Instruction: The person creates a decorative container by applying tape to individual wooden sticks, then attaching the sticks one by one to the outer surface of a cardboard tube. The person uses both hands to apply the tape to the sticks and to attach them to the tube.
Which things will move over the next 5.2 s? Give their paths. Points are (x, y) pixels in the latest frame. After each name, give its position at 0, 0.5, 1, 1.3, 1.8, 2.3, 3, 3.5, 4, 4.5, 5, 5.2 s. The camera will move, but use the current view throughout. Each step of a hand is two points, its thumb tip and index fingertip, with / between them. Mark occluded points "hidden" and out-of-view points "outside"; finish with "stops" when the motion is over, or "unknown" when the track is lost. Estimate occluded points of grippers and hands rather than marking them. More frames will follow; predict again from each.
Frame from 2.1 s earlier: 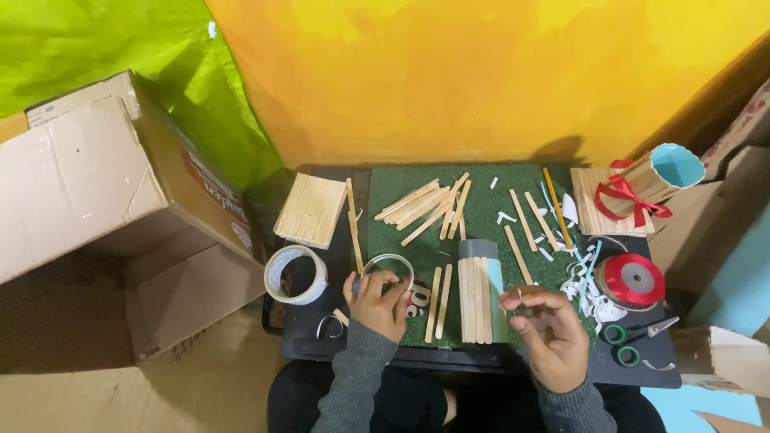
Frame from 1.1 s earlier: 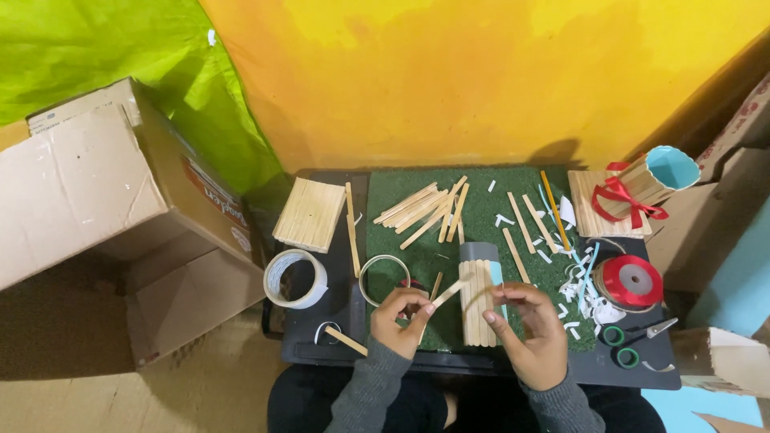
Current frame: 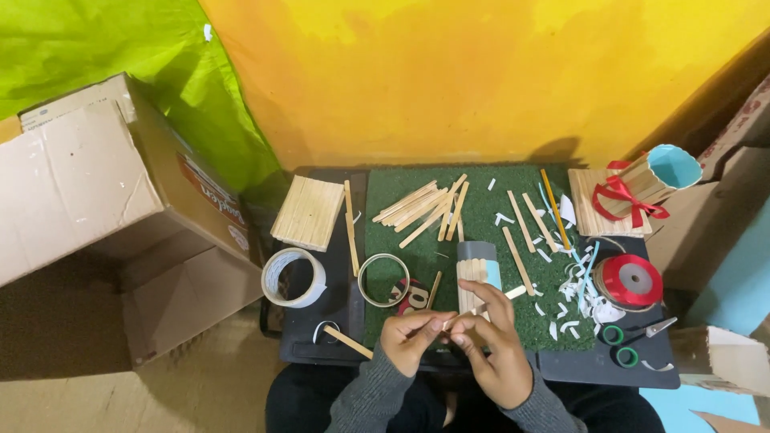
wooden craft stick: (484, 308) (483, 309) (483, 308) (483, 309) (483, 309) (482, 306) (479, 309) (487, 304) (474, 301) (455, 304) (448, 310) (448, 310)
cardboard tube covered with sticks: (480, 293) (480, 293) (480, 293) (480, 293) (480, 293) (480, 293) (480, 293) (480, 293) (492, 293) (512, 294) stops
left hand: (442, 324)/(453, 316) (443, 325)/(455, 317) (444, 325)/(454, 319) (445, 326)/(453, 319) (446, 326)/(454, 318) (444, 332)/(451, 318) (439, 329)/(446, 319) (439, 321)/(434, 319) (420, 316)/(420, 310) (421, 325)/(416, 326) (369, 318)/(382, 297) (387, 310)/(392, 302)
right hand: (452, 338)/(455, 338) (453, 336)/(458, 338) (453, 334)/(456, 334) (454, 333)/(457, 337) (453, 333)/(455, 331) (455, 336)/(457, 329) (478, 318)/(492, 283) (488, 312)/(526, 260) (472, 316)/(480, 274) (456, 315)/(464, 280) (464, 312)/(461, 282) (466, 316)/(462, 284)

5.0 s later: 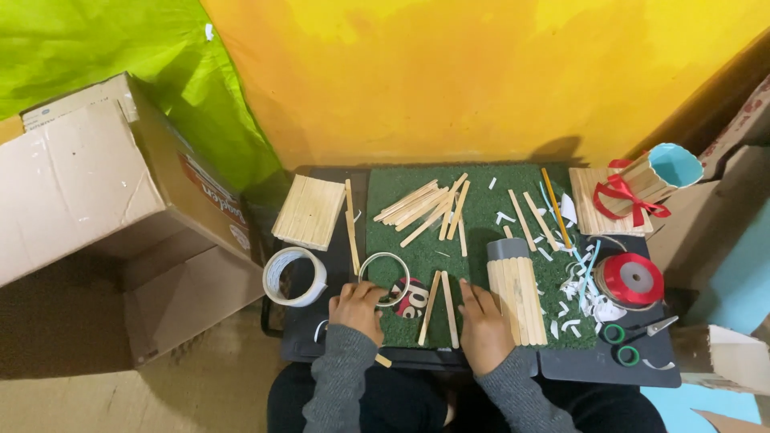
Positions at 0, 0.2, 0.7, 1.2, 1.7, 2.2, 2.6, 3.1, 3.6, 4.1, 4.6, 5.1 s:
thin white tape roll: (385, 279) (390, 280) (423, 290) (431, 294) (431, 296) (428, 295) (424, 294) (422, 301) (428, 304) (389, 286) (406, 278) (406, 278)
wooden craft stick: (450, 309) (450, 309) (450, 309) (450, 309) (450, 309) (450, 309) (450, 309) (450, 309) (450, 309) (450, 309) (456, 303) (435, 314)
left hand: (371, 317)/(383, 295) (388, 308)/(394, 300) (420, 323)/(418, 311) (434, 330)/(436, 320) (435, 332)/(439, 321) (432, 330)/(436, 319) (430, 328)/(433, 316) (432, 330)/(435, 317) (434, 326)/(433, 329) (383, 294)/(387, 297) (410, 306)/(418, 297) (434, 310)/(442, 300)
right hand: (465, 310)/(462, 281) (467, 314)/(464, 282) (493, 309)/(494, 277) (447, 325)/(452, 303) (451, 327)/(452, 323) (448, 325)/(456, 313) (449, 328)/(452, 321) (450, 323)/(452, 315) (447, 329)/(450, 325) (455, 325)/(461, 329) (465, 315)/(484, 265) (447, 326)/(464, 278)

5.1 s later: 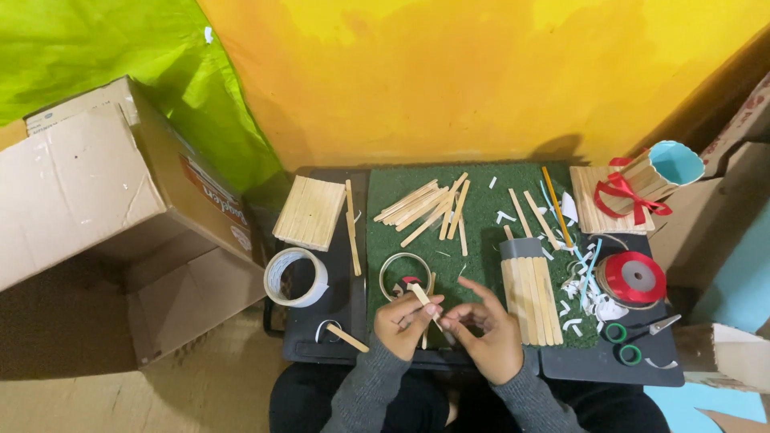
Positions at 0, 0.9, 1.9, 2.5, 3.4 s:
left hand: (433, 310)/(440, 300) (436, 329)/(448, 312) (438, 333)/(452, 318) (442, 329)/(444, 324) (434, 326)/(439, 322)
right hand: (446, 326)/(462, 278) (472, 335)/(465, 329) (465, 326)/(463, 321) (457, 325)/(460, 323) (463, 313)/(464, 295)

